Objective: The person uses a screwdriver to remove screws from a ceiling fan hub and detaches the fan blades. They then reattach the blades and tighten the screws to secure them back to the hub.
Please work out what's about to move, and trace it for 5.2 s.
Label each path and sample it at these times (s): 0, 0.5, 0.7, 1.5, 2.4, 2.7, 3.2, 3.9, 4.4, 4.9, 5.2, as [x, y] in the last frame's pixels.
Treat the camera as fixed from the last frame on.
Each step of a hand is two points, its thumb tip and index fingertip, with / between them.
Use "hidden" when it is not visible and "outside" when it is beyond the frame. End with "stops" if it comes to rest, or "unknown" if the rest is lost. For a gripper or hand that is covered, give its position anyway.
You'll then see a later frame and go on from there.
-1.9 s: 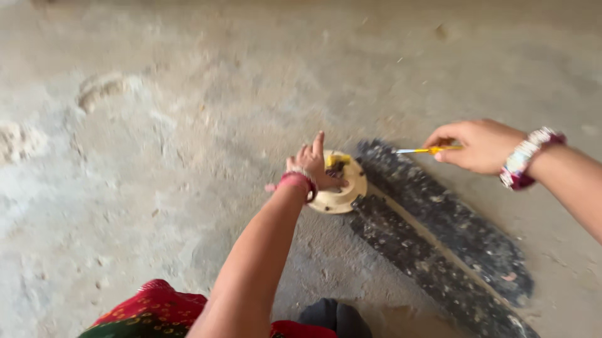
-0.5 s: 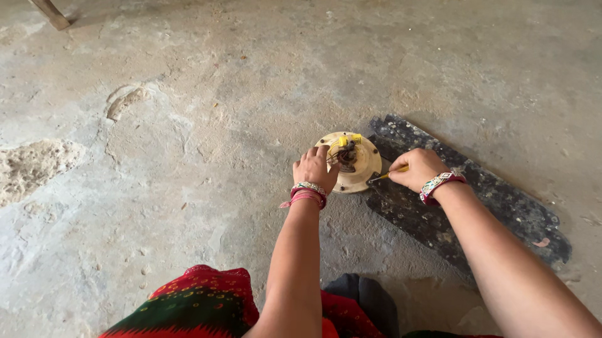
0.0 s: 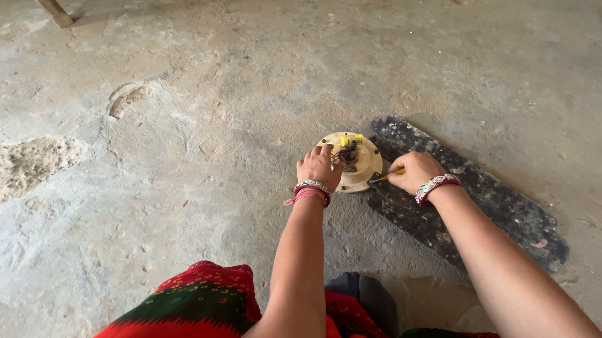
yellow-handled screwdriver: [390, 175] [388, 173] [388, 173] [385, 164] [381, 169] [385, 164] [381, 169] [382, 165] [386, 166] [383, 167] [379, 168]
left hand: [343, 164]/[329, 147] [344, 170]/[331, 152] [344, 172]/[331, 154] [344, 177]/[332, 155] [345, 178]/[332, 156] [346, 178]/[332, 157] [346, 178]/[332, 157] [347, 178]/[333, 158] [347, 177]/[332, 158] [321, 163]/[300, 144] [311, 187]/[296, 172]
right hand: [391, 177]/[392, 172] [389, 177]/[389, 171] [385, 176]/[387, 167] [386, 156]/[394, 155] [385, 154]/[391, 155] [390, 158]/[388, 152] [389, 153]/[391, 153] [387, 151]/[397, 156] [398, 148]/[405, 154] [392, 160]/[390, 155] [387, 155]/[390, 158]

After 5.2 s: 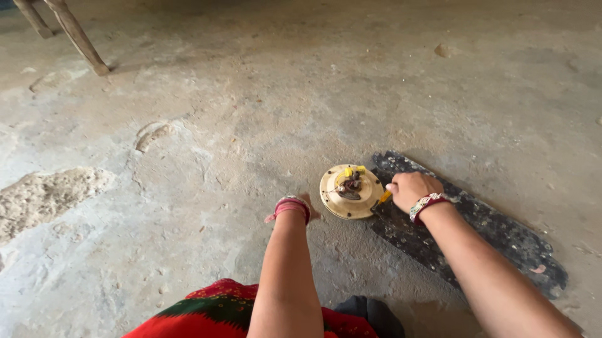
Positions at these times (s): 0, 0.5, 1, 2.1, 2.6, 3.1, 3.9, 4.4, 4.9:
left hand: [320, 215]/[306, 202] [261, 165]/[255, 162] [324, 215]/[311, 204] [318, 221]/[306, 211] [321, 226]/[311, 214] [317, 229]/[308, 219] [318, 236]/[310, 229] stops
right hand: [390, 185]/[394, 188] [391, 185]/[394, 187] [397, 196]/[392, 191] [400, 193]/[399, 189] [392, 188]/[402, 201] [401, 203]/[396, 199] [393, 204]/[389, 198] [398, 191]/[411, 201] [390, 195]/[402, 198]

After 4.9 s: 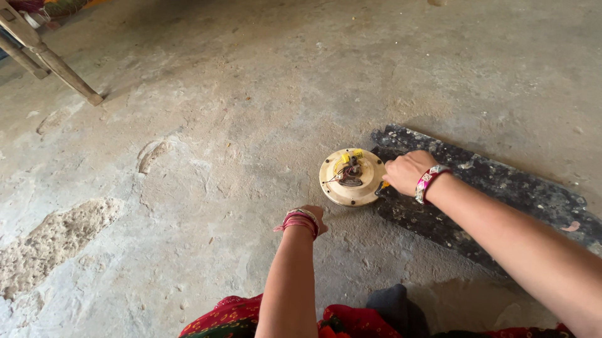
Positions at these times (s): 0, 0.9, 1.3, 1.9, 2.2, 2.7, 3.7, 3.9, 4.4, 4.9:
left hand: [324, 229]/[316, 221] [347, 188]/[319, 156] [363, 177]/[347, 151] [366, 181]/[342, 146] [369, 189]/[341, 149] [368, 190]/[342, 147] stops
right hand: [385, 175]/[399, 175] [397, 182]/[398, 184] [403, 183]/[401, 182] [385, 190]/[387, 191] [380, 187]/[383, 189] [385, 190]/[390, 194] [392, 191]/[395, 194] [389, 192]/[391, 194] stops

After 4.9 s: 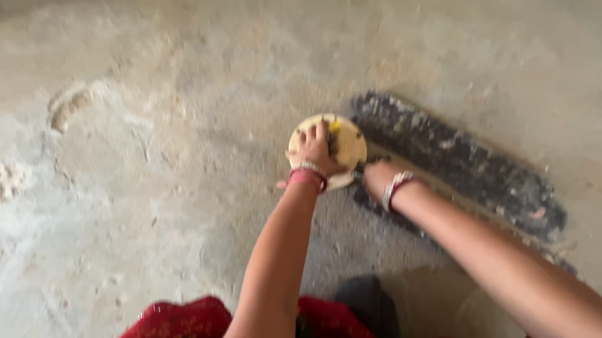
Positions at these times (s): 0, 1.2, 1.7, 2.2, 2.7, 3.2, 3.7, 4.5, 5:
yellow-handled screwdriver: hidden [361, 177] [366, 161] [361, 168] [358, 169] [355, 170] [409, 175] [409, 231] [431, 192]
black speckled fan blade: [428, 235] [428, 235] [428, 235] [428, 235] [428, 235] [428, 235] [428, 235] [465, 238] [507, 172]
left hand: [350, 172]/[322, 119] [349, 175]/[326, 121] [350, 172]/[324, 119] [349, 172]/[325, 119] [348, 171]/[325, 119] [347, 170]/[324, 118] [342, 169]/[319, 127] [332, 157]/[316, 130] [328, 146]/[305, 126]
right hand: [371, 181]/[374, 182] [376, 184]/[377, 189] [382, 156]/[374, 158] [378, 162]/[372, 165] [374, 169]/[379, 174] [372, 173]/[373, 172] [388, 180]/[388, 189] [401, 223]/[392, 230] [422, 181]/[410, 193]

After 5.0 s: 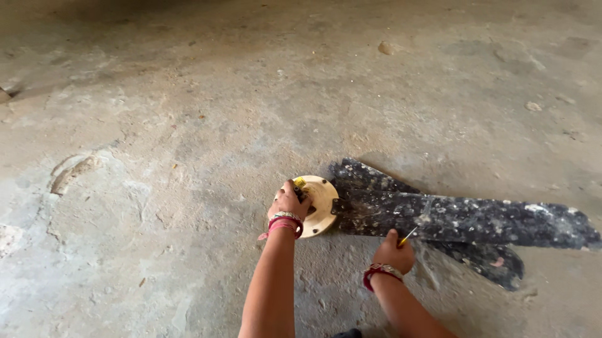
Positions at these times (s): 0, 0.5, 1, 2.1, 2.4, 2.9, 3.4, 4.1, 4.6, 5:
yellow-handled screwdriver: [404, 240] [402, 203] [408, 173] [304, 140] [299, 149] [312, 151] [392, 174] [408, 177] [417, 198] [436, 189]
cream ceiling fan hub: [309, 206] [307, 201] [310, 203] [317, 232] [316, 229] [319, 231] [319, 228] [319, 218] stops
black speckled fan blade: [461, 220] [431, 173] [415, 132] [266, 132] [264, 146] [267, 151] stops
black speckled fan blade: [456, 252] [456, 252] [456, 252] [456, 252] [456, 252] [456, 252] [402, 218] [408, 217] [419, 243] [431, 233]
left hand: [311, 200]/[290, 183] [311, 192]/[288, 182] [311, 197]/[284, 187] [306, 216]/[304, 219] [305, 211]/[300, 216] [310, 209]/[303, 215] [313, 201]/[302, 209] [313, 183]/[303, 184] [318, 187]/[314, 187] [354, 237]/[357, 228]
right hand: [395, 230]/[386, 242] [394, 198]/[394, 211] [395, 169]/[395, 180] [296, 148]/[299, 151] [293, 159]/[294, 159] [306, 160]/[306, 161] [381, 181]/[387, 183] [400, 184]/[403, 187] [407, 208]/[409, 207] [424, 201]/[422, 201]

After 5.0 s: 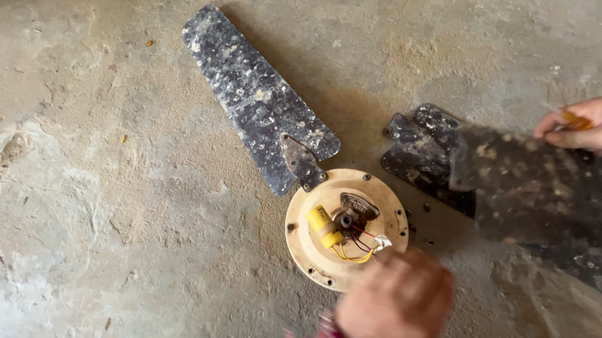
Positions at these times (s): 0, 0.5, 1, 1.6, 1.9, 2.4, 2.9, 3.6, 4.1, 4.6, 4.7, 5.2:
yellow-handled screwdriver: [572, 120] [580, 121] [510, 134] [587, 106] [593, 106] [514, 138] [500, 144] [518, 121] [496, 192] outside outside [429, 319]
black speckled fan blade: [541, 188] [558, 189] [537, 208] [561, 173] [564, 170] [540, 208] [533, 212] [556, 206] stops
small dark screws: [422, 225] [422, 225] [422, 225] [422, 225] [429, 242] [438, 269] [437, 274] [432, 272] stops
left hand: [426, 287]/[432, 268] [442, 274]/[438, 264] [439, 316]/[460, 312] [457, 259]/[455, 230] [467, 238]/[445, 195] [451, 325]/[448, 279] [453, 329]/[460, 296] [421, 307]/[430, 288] [414, 277]/[418, 272] [450, 298]/[437, 273] [457, 330]/[432, 290] outside
right hand: [542, 141]/[536, 140] [554, 143]/[550, 139] [494, 156]/[500, 152] [562, 127]/[563, 125] [561, 127]/[557, 126] [498, 160]/[503, 155] [489, 167]/[492, 162] [491, 141]/[486, 138] [478, 215]/[474, 199] [525, 270]/[516, 217] [485, 302]/[468, 247] outside/[367, 337]

